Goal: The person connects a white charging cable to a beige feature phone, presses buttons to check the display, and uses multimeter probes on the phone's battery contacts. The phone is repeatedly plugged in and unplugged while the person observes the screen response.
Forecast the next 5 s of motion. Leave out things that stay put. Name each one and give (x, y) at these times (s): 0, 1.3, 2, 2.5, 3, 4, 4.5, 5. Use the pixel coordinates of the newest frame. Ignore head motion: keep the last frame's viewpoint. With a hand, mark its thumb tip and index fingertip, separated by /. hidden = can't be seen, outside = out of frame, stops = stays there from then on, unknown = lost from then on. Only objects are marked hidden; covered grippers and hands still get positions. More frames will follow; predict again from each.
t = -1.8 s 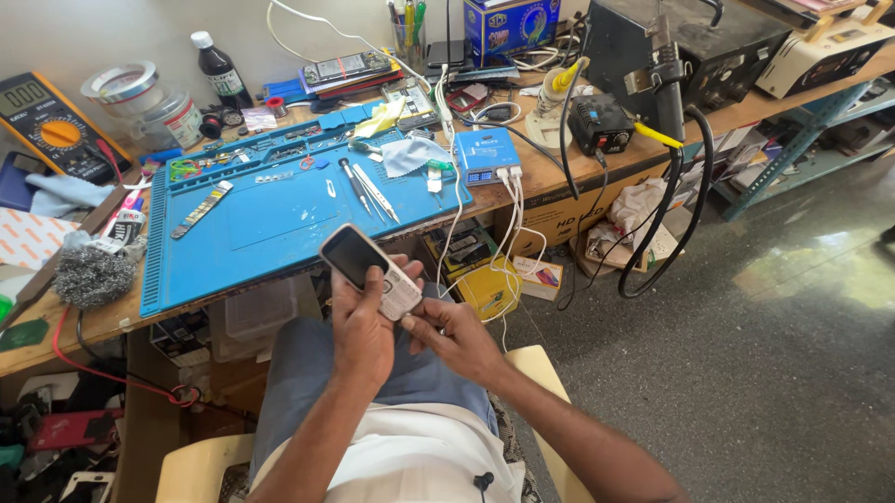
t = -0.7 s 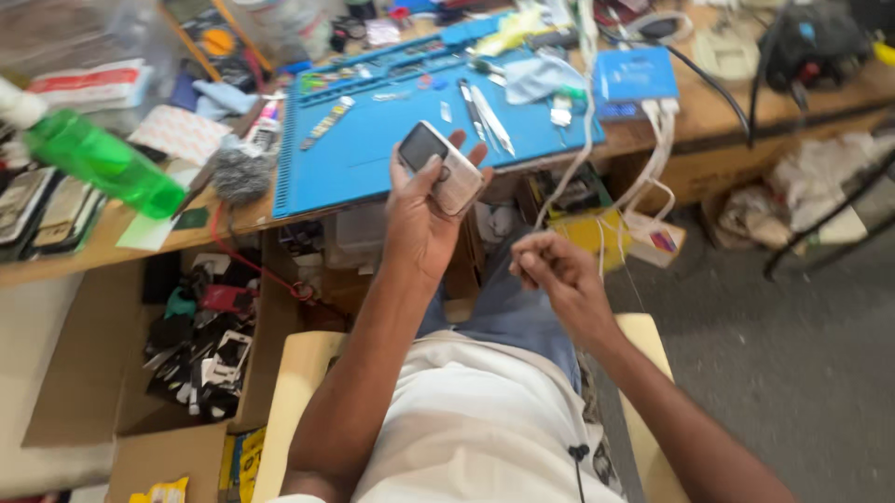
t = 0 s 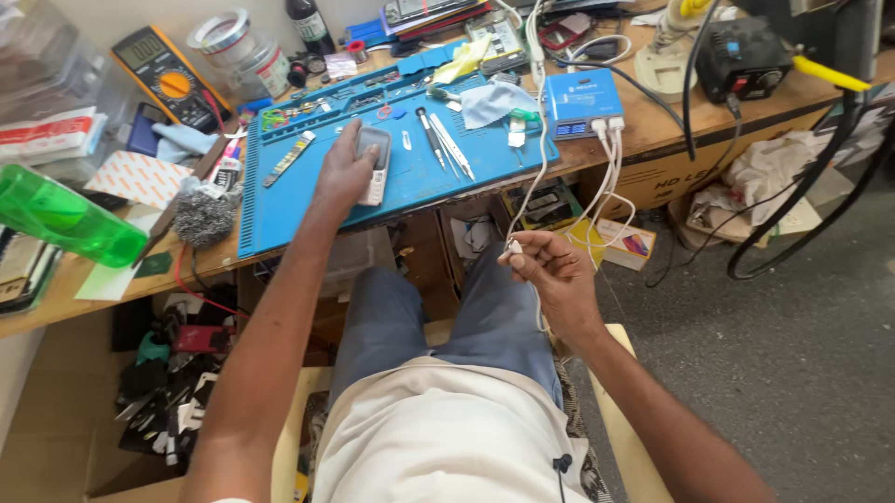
beige feature phone: (372, 166) (389, 200) (447, 238) (449, 236) (440, 232) (405, 142) (404, 129) (412, 134)
white charging cable: (513, 231) (513, 257) (526, 300) (526, 301) (509, 264) (499, 306) (490, 290) (488, 303)
left hand: (388, 133)/(363, 95) (379, 194)/(389, 183) (437, 232)/(448, 212) (440, 232)/(441, 205) (448, 237)/(424, 209) (409, 156)/(398, 118) (412, 176)/(380, 93) (422, 166)/(389, 84)
right hand: (517, 259)/(513, 241) (568, 222)/(565, 200) (499, 295)/(505, 269) (498, 295)/(501, 269) (499, 291)/(500, 273) (514, 256)/(521, 231) (509, 263)/(515, 241) (532, 242)/(537, 210)

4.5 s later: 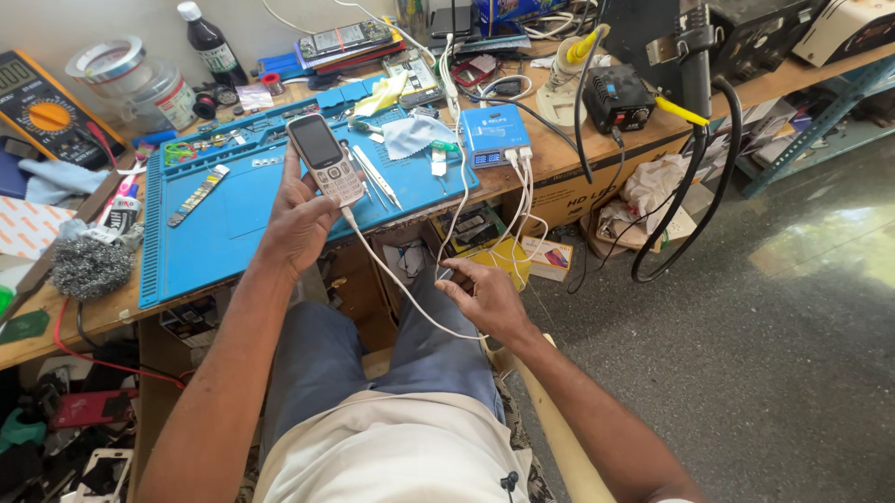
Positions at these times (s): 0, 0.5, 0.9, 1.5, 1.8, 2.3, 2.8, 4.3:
beige feature phone: (324, 161) (333, 166) (328, 172) (328, 176) stops
white charging cable: (424, 314) (422, 328) (423, 330) (414, 323) (408, 321) (409, 316) stops
left hand: (336, 207)/(297, 125) (345, 197)/(306, 117) (350, 181)/(324, 130) (355, 187)/(323, 136) (357, 183)/(320, 133) (347, 203)/(321, 156) (347, 203)/(320, 155) (347, 196)/(314, 150)
right hand: (440, 286)/(444, 264) (459, 264)/(462, 233) (465, 301)/(463, 264) (438, 314)/(431, 291) (438, 314)/(429, 292) (436, 319)/(428, 295) stops

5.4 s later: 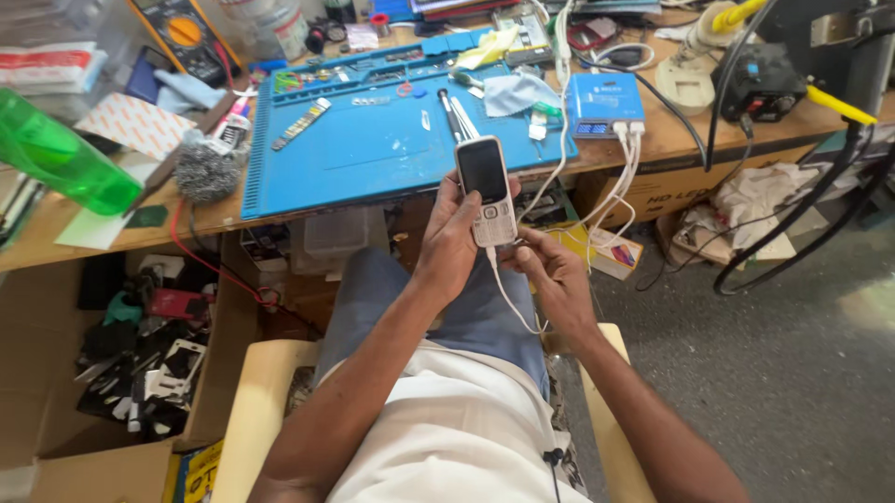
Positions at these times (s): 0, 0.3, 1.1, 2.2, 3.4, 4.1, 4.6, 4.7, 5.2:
beige feature phone: (487, 191) (515, 215) (524, 231) (478, 254) (460, 249) (209, 152) (459, 243) stops
white charging cable: (524, 321) (522, 326) (524, 335) (535, 370) (526, 354) (524, 252) (522, 287) stops
left hand: (475, 195)/(482, 169) (504, 237)/(512, 211) (507, 259)/(512, 245) (477, 240)/(450, 202) (459, 236)/(427, 201) (213, 105)/(200, 99) (460, 227)/(429, 197) (460, 226)/(427, 194) (467, 233)/(431, 197)
right hand: (521, 252)/(511, 230) (517, 253)/(515, 232) (528, 246)/(524, 230) (512, 290)/(492, 258) (497, 297)/(490, 253) (500, 287)/(505, 277) (499, 295)/(496, 280) stops

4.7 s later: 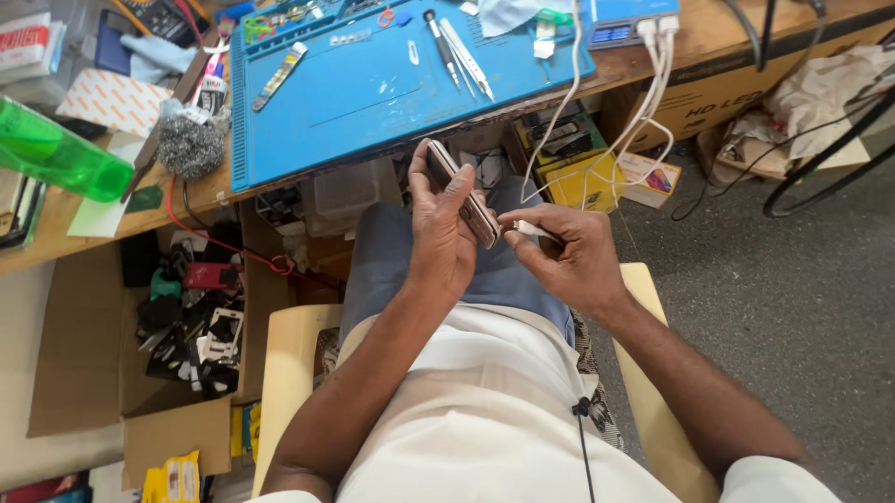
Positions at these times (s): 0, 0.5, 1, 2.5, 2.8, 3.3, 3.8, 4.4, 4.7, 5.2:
beige feature phone: (464, 193) (465, 196) (465, 202) (447, 222) (434, 215) (440, 230) (439, 227) (409, 216) (308, 115) (317, 100)
white charging cable: (531, 229) (530, 232) (527, 236) (553, 203) (515, 140) (467, 215) (569, 239) (543, 169) (575, 106) (372, 107)
beige phone back cover: hidden hidden hidden (463, 40) (483, 47) stops
Lava phone battery: hidden hidden hidden (463, 235) (456, 226) (463, 244) (555, 160) (501, 187) (540, 29) (492, 16)
left hand: (461, 172)/(424, 139) (470, 179)/(429, 142) (473, 187)/(430, 148) (412, 198)/(438, 157) (398, 193)/(423, 151) (424, 200)/(448, 161) (407, 204)/(450, 158) (364, 184)/(408, 142) (251, 113)/(284, 80) (277, 112)/(290, 77)
right hand: (512, 238)/(505, 223) (513, 243)/(502, 222) (513, 250)/(497, 223) (496, 54)/(486, 46) (500, 153)/(487, 127) (464, 232)/(435, 186) (554, 168)/(559, 132) (506, 176)/(505, 147) outside (375, 116)/(368, 92)

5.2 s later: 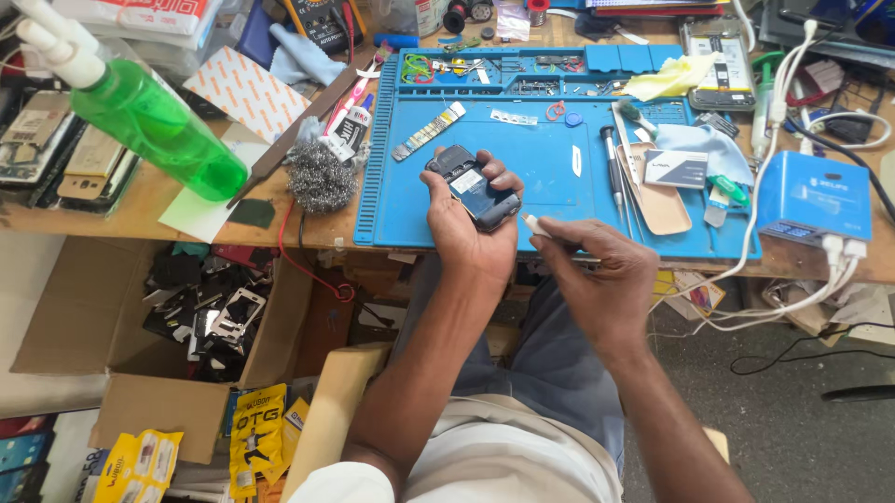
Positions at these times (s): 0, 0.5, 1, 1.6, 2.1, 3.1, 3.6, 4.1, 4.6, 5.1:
beige feature phone: (473, 187) (468, 172) (459, 155) (475, 160) (507, 164) (494, 149) stops
white charging cable: (538, 228) (524, 211) (522, 223) (529, 225) (579, 321) (555, 282) stops
multimeter probe with black lead: hidden hidden hidden hidden hidden (403, 331) (358, 304) (311, 182) (415, 186) (467, 179)
multimeter probe with red lead: hidden hidden hidden hidden hidden (418, 338) (432, 364) (442, 384) (580, 237) (621, 172)
left hand: (419, 175)/(446, 147) (414, 159)/(436, 124) (406, 149)/(409, 102) (436, 150)/(465, 118) (424, 220)/(410, 172) (314, 296)/(346, 259) (342, 317)/(356, 306) (299, 173)/(287, 156) (441, 186)/(438, 155) (501, 184)/(497, 173)
right hand: (541, 241)/(545, 218) (526, 218)/(529, 198) (527, 218)/(519, 216) (520, 221)/(538, 192) (502, 210)/(539, 167) (419, 342)/(427, 340) (426, 377)/(412, 283) (450, 388)/(428, 379) (596, 223)/(588, 195) (568, 189)/(573, 181)

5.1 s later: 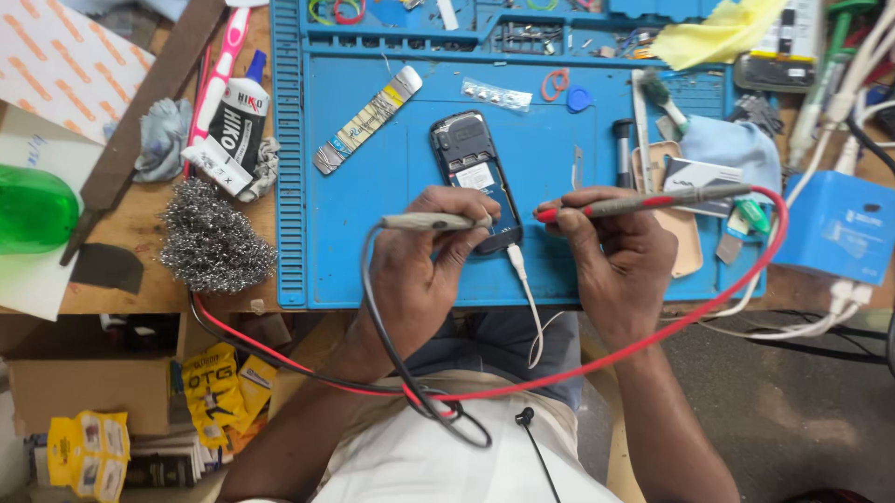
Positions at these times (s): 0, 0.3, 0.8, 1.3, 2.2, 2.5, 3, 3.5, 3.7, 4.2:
Lava phone battery: (702, 183) (702, 183) (702, 183) (702, 183) (702, 183) (702, 183) (701, 185) (559, 229) (584, 233) (581, 237)
multimeter probe with black lead: (436, 222) (450, 233) (456, 228) (458, 219) (473, 206) (384, 219) (403, 204) (458, 197) (473, 196) (505, 202)
multimeter probe with red lead: (636, 204) (626, 215) (617, 215) (610, 206) (595, 199) (727, 251) (713, 216) (599, 259) (615, 264) (617, 268)
left hand: (483, 230)/(479, 216) (488, 235)/(485, 219) (493, 239)/(487, 218) (494, 236)/(482, 211) (494, 225)/(489, 210) (454, 220)/(442, 208) (464, 212)/(457, 200) (525, 226)/(523, 207) (528, 227)/(530, 210) (563, 236)/(561, 221)
right hand: (565, 216)/(571, 202) (545, 231)/(556, 213) (537, 236)/(545, 220) (534, 229)/(540, 214) (535, 215)/(543, 203) (722, 204)/(739, 184) (721, 197)/(722, 168) (559, 241)/(604, 239) (573, 241)/(618, 239) (572, 245)/(616, 242)

